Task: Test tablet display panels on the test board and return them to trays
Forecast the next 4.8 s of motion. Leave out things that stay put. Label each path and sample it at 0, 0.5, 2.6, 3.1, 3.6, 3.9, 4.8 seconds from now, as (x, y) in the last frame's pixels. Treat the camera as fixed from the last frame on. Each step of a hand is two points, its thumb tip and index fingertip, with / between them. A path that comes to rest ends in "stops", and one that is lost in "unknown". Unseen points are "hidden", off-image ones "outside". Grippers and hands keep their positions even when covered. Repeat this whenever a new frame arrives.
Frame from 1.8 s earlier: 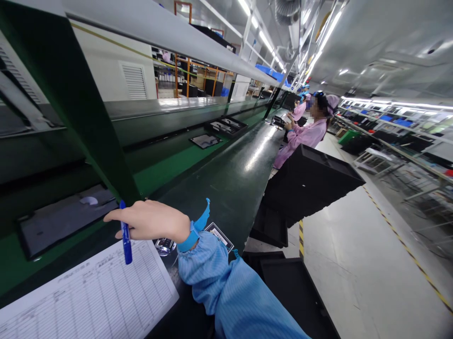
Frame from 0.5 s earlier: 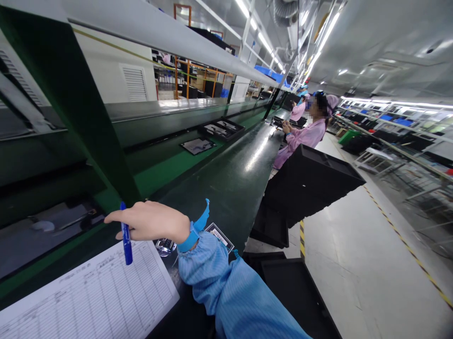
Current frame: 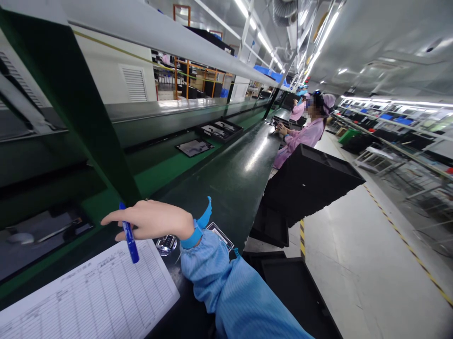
blue pen: (129, 235) (292, 178) hidden (223, 156) (238, 211) (261, 229) (294, 262)
black two-slot foam tray: (220, 130) (220, 130) hidden (211, 139) (234, 173) (242, 199) (231, 213)
tablet display panel with flex cable: (214, 131) (214, 131) hidden (203, 140) (226, 180) (226, 204) (212, 210)
tablet display panel with flex cable: (226, 126) (226, 126) hidden (215, 131) (244, 164) (264, 199) (257, 220)
right hand: (112, 243)/(102, 228) (307, 189)/(285, 188) unknown

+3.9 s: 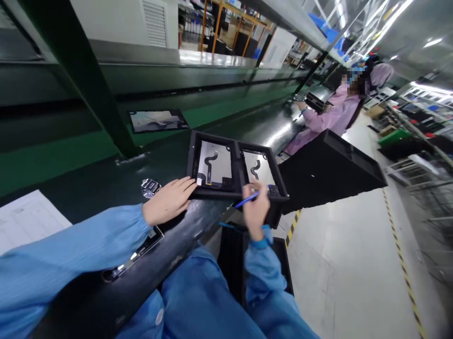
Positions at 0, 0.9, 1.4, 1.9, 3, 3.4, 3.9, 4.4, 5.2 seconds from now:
blue pen: (246, 200) (271, 237) (272, 230) (151, 250) (111, 288) (107, 284) (87, 248) (94, 270) (150, 257)
black two-slot foam tray: (237, 169) (225, 182) (227, 179) (212, 178) stops
tablet display panel with flex cable: (215, 166) (203, 171) (199, 166) hidden (41, 281) (44, 279) (71, 272) (74, 269) (74, 269)
tablet display panel with flex cable: (260, 172) (248, 194) (248, 190) (244, 187) stops
small test circuit board: (138, 249) (138, 249) (138, 249) (136, 232) (146, 223) stops
left hand: (188, 197)/(195, 186) (192, 171)/(190, 169) (195, 152)/(195, 155) unknown
right hand: (245, 189)/(251, 183) (265, 223)/(267, 221) (267, 218)/(270, 215) (143, 249)/(131, 232) (64, 305)/(92, 302) (69, 294)/(96, 292) (75, 260)/(59, 259) (70, 303)/(77, 299) (119, 266)/(138, 256)

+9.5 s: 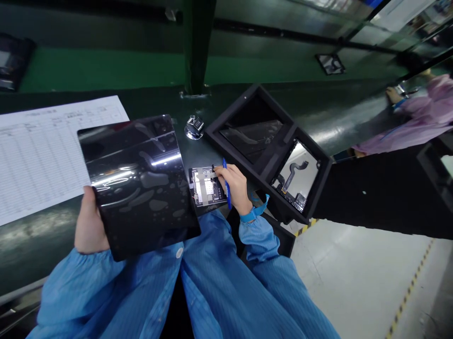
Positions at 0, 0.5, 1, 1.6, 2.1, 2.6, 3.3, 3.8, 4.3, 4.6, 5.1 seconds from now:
blue pen: (226, 183) (217, 194) (208, 200) (235, 177) (241, 187) (255, 222) (222, 169) (216, 161) (208, 137) (207, 139) (204, 139)
tablet display panel with flex cable: (139, 186) (160, 183) (160, 180) (167, 188) (172, 191) (177, 194) (176, 196) (177, 202) stops
left hand: (91, 180)/(122, 175) (106, 177)/(133, 171) (104, 184)/(125, 177) (110, 189)/(125, 181) (114, 195)/(123, 189) (111, 198)/(120, 201) (133, 187)/(154, 192) (122, 182)/(146, 186) (128, 181)/(152, 181) (129, 181)/(152, 178) (129, 186)/(149, 183)
right hand: (218, 174)/(212, 177) (195, 196)/(220, 151) (174, 207)/(221, 153) (205, 172)/(229, 127) (220, 164)/(236, 130) (206, 215)/(212, 216) (175, 174)/(204, 183) (184, 186)/(199, 86) (194, 134)/(191, 103) (195, 137)/(189, 106) (194, 136)/(190, 110)

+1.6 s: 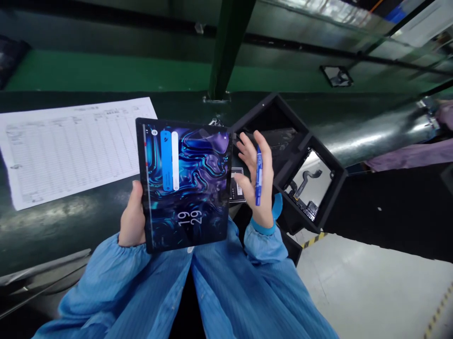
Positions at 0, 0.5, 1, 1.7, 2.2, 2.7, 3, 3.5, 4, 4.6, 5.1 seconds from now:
blue pen: (258, 177) (263, 187) (280, 217) (257, 165) (249, 159) (234, 139) (231, 141) (229, 141) (268, 143) (210, 200) (242, 184)
tablet display panel with flex cable: (185, 185) (190, 188) (193, 191) (196, 192) (194, 198) (196, 200) (197, 201) (194, 200) (190, 183) (182, 176) (138, 173)
left hand: (140, 179)/(153, 174) (142, 185)/(150, 180) (141, 188)/(145, 192) (165, 178)/(178, 186) (152, 174)/(170, 180) (157, 174)/(176, 176) (158, 174)/(177, 173) (156, 179)/(172, 177) (147, 171)/(165, 168) (139, 170)/(156, 168) (100, 170)/(115, 167)
right hand: (232, 170)/(255, 131) (246, 163)/(262, 134) (232, 208)/(238, 209) (217, 167)/(236, 177) (218, 178)/(241, 94) (223, 135)/(220, 108) (223, 138)/(216, 111) (223, 137)/(217, 114) (268, 115)/(251, 110) (200, 192)/(192, 189) (231, 176)/(226, 176)

